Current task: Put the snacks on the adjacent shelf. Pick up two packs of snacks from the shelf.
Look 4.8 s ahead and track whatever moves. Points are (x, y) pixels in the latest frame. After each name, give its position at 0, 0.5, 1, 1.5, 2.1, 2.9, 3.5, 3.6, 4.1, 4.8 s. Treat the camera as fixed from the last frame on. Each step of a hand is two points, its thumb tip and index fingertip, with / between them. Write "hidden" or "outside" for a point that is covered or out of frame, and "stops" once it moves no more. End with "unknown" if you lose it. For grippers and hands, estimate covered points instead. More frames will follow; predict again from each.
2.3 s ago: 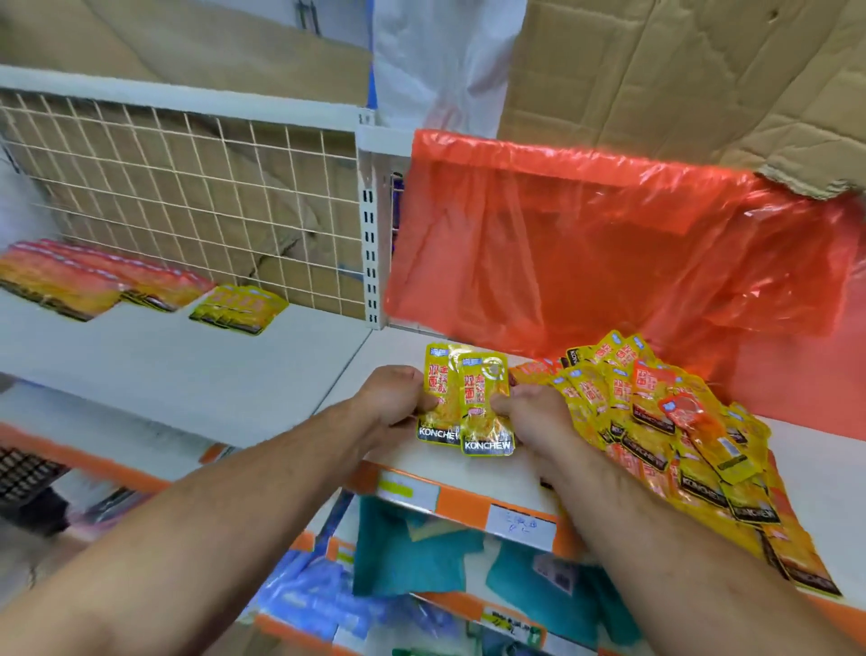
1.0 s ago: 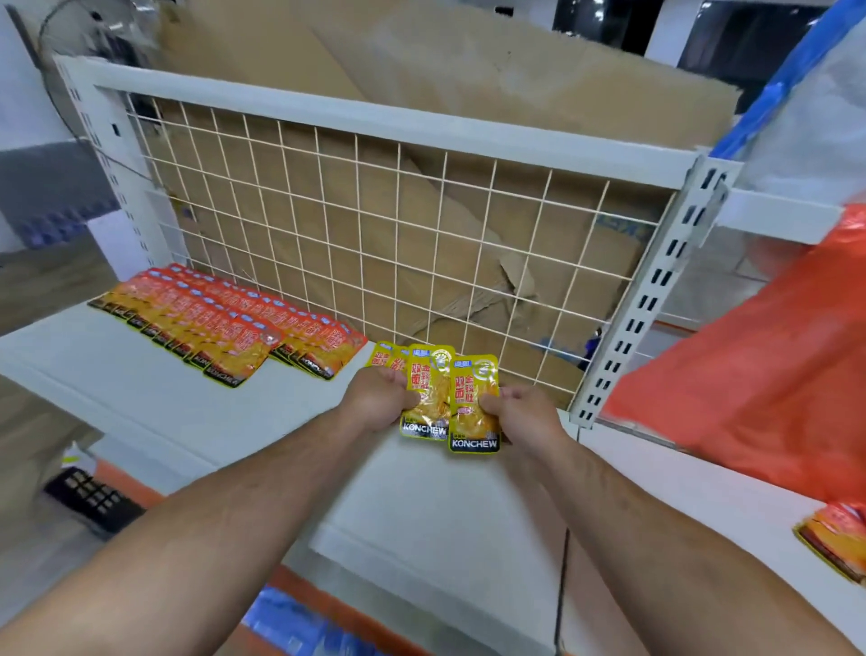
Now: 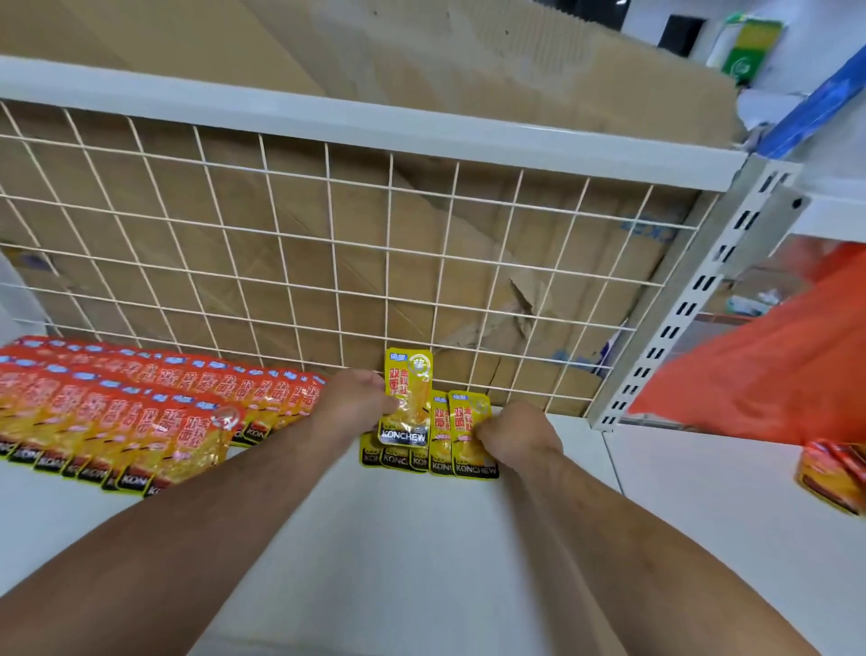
yellow snack pack: (406, 396) (447, 422) (490, 437) (498, 441) (495, 437) (482, 429) stops
left hand: (397, 407)/(389, 402) (438, 430)/(427, 418) (488, 416)/(474, 427) (482, 432)/(482, 428) (484, 428)/(471, 415) (674, 574)/(650, 500) outside outside outside outside
right hand: (489, 429)/(493, 439) (499, 424)/(514, 415) (561, 438)/(566, 387) (574, 448)/(571, 403) (571, 450)/(568, 408) (713, 602)/(727, 524) outside outside outside outside

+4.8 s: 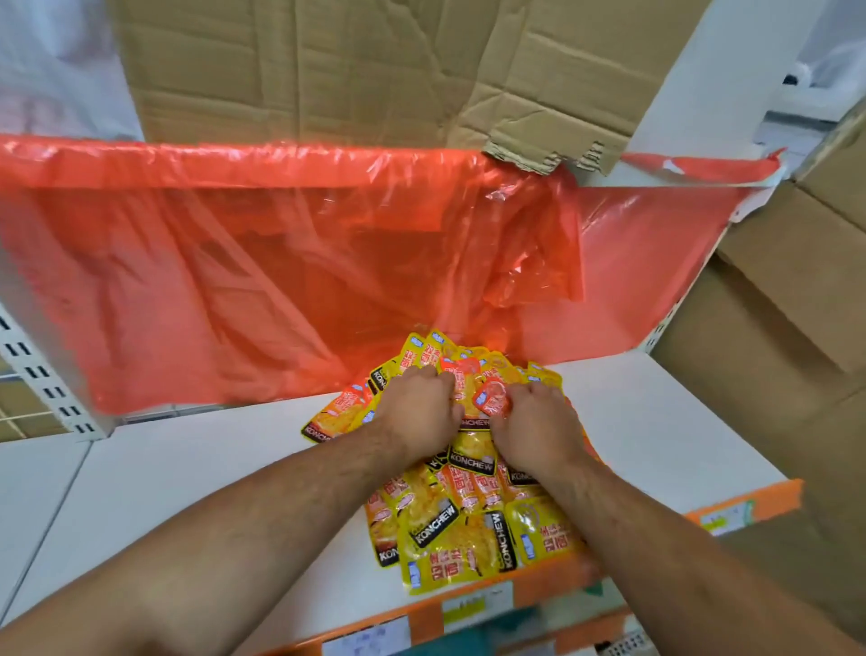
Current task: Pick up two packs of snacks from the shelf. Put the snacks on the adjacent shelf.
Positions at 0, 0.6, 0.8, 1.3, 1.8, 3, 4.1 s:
red-orange snack pack: (463, 388) (478, 390) (478, 393) (418, 419) (192, 536) outside outside
red-orange snack pack: (492, 398) (502, 395) (509, 388) (454, 404) (256, 492) outside outside
left hand: (462, 403)/(446, 390) (472, 394)/(451, 373) (461, 398)/(459, 397) (409, 428)/(400, 428) (200, 542)/(185, 534) outside outside
right hand: (492, 414)/(509, 396) (507, 413)/(524, 413) (526, 397)/(531, 407) (460, 385)/(485, 397) (271, 466)/(288, 482) outside outside

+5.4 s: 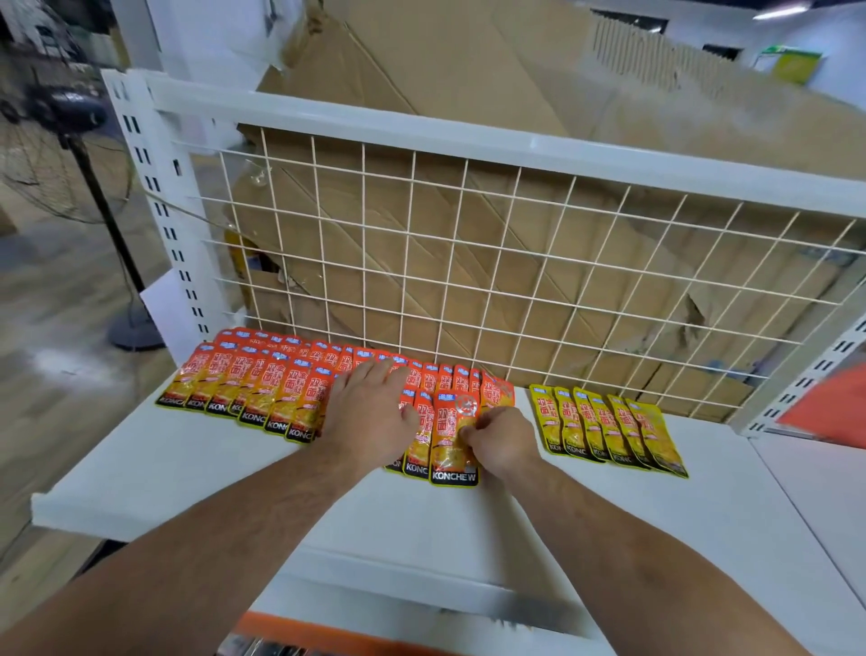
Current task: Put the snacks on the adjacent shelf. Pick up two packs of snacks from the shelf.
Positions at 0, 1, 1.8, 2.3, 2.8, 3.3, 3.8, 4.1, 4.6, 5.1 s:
left hand: (413, 399)/(407, 358) (454, 417)/(448, 374) (836, 573)/(802, 499) outside outside outside outside outside outside outside
right hand: (460, 428)/(466, 436) (476, 427)/(491, 412) outside outside outside outside outside outside outside outside

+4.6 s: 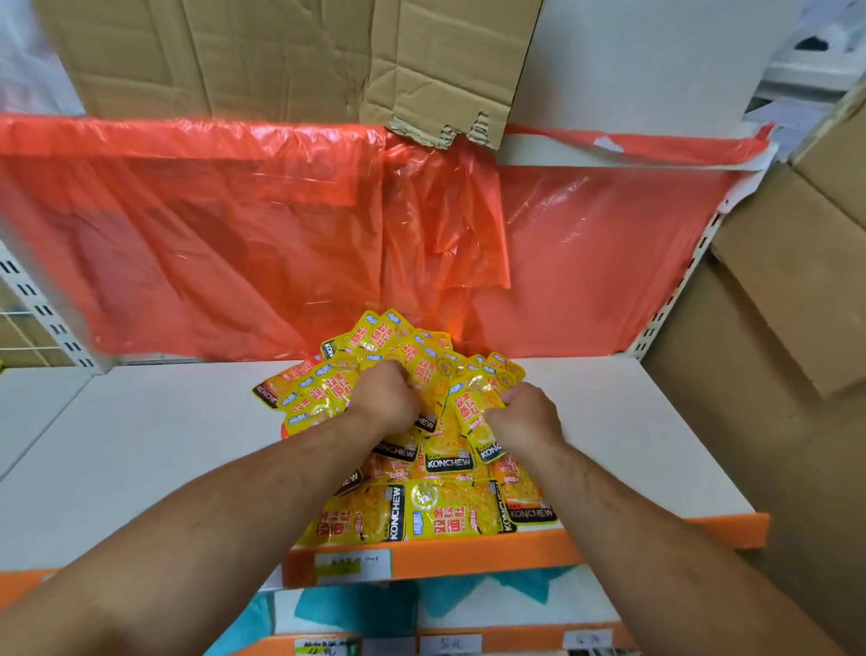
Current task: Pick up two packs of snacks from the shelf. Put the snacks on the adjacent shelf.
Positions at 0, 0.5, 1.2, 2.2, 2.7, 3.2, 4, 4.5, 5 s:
yellow snack pack: (428, 390) (352, 389) (4, 467) outside outside outside outside outside outside
yellow snack pack: (476, 419) (409, 389) (101, 444) outside outside (19, 388) (11, 392) outside (5, 397)
left hand: (414, 395)/(407, 387) (338, 415)/(317, 406) outside outside outside outside outside outside outside
right hand: (490, 408)/(499, 397) (411, 390)/(426, 376) (95, 459)/(112, 447) outside outside outside/(20, 397) (4, 398)/outside outside outside/(7, 390)

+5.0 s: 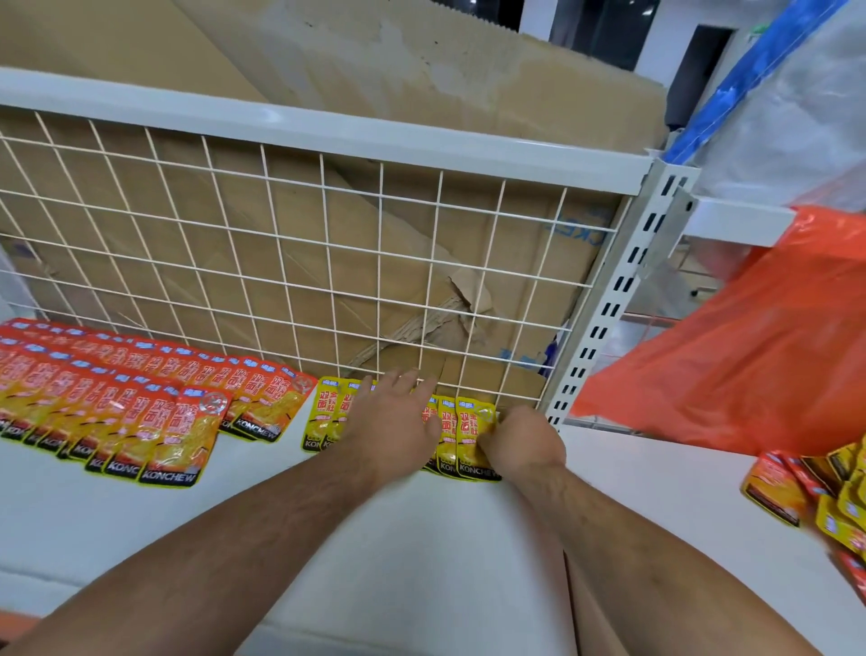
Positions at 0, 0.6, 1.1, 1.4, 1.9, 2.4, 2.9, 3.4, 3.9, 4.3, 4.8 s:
yellow snack pack: hidden hidden hidden hidden hidden outside outside outside outside outside (631, 625)
left hand: (438, 409)/(434, 370) (586, 499)/(586, 452) outside outside outside outside outside outside outside outside outside
right hand: (491, 437)/(494, 436) (600, 533)/(630, 482) outside outside outside outside outside outside outside outside outside

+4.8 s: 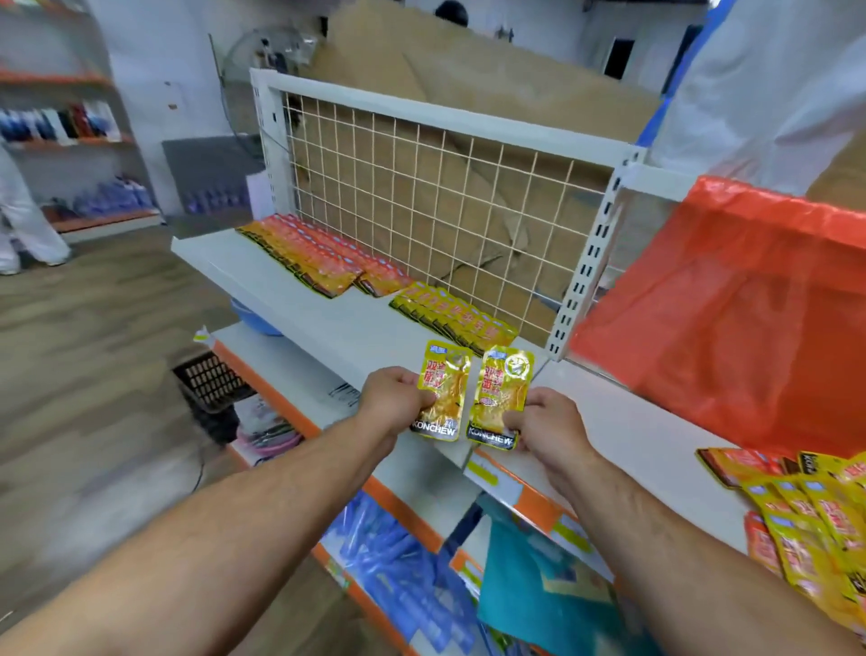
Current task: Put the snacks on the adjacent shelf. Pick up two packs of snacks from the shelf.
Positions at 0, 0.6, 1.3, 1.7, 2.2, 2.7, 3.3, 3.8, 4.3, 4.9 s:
yellow snack pack: (441, 391) (454, 342) (500, 341) (503, 343) (492, 338) stops
yellow snack pack: (499, 396) (504, 352) (544, 361) (548, 365) (535, 360) (511, 346) stops
left hand: (434, 402)/(424, 393) (448, 348)/(443, 341) (491, 336)/(489, 333) (488, 334)/(490, 326) (497, 311)/(491, 303) (480, 302)/(487, 294) (481, 313)/(487, 293) (494, 324)/(508, 308) (559, 391)/(581, 374) (758, 583)/(774, 531)
right hand: (508, 423)/(508, 415) (507, 371)/(508, 364) (540, 372)/(546, 370) (543, 378)/(553, 377) (531, 375)/(539, 368) (511, 358)/(518, 356) (522, 356)/(527, 352) (513, 350)/(527, 349) (558, 414)/(601, 398) (787, 627)/(856, 600)

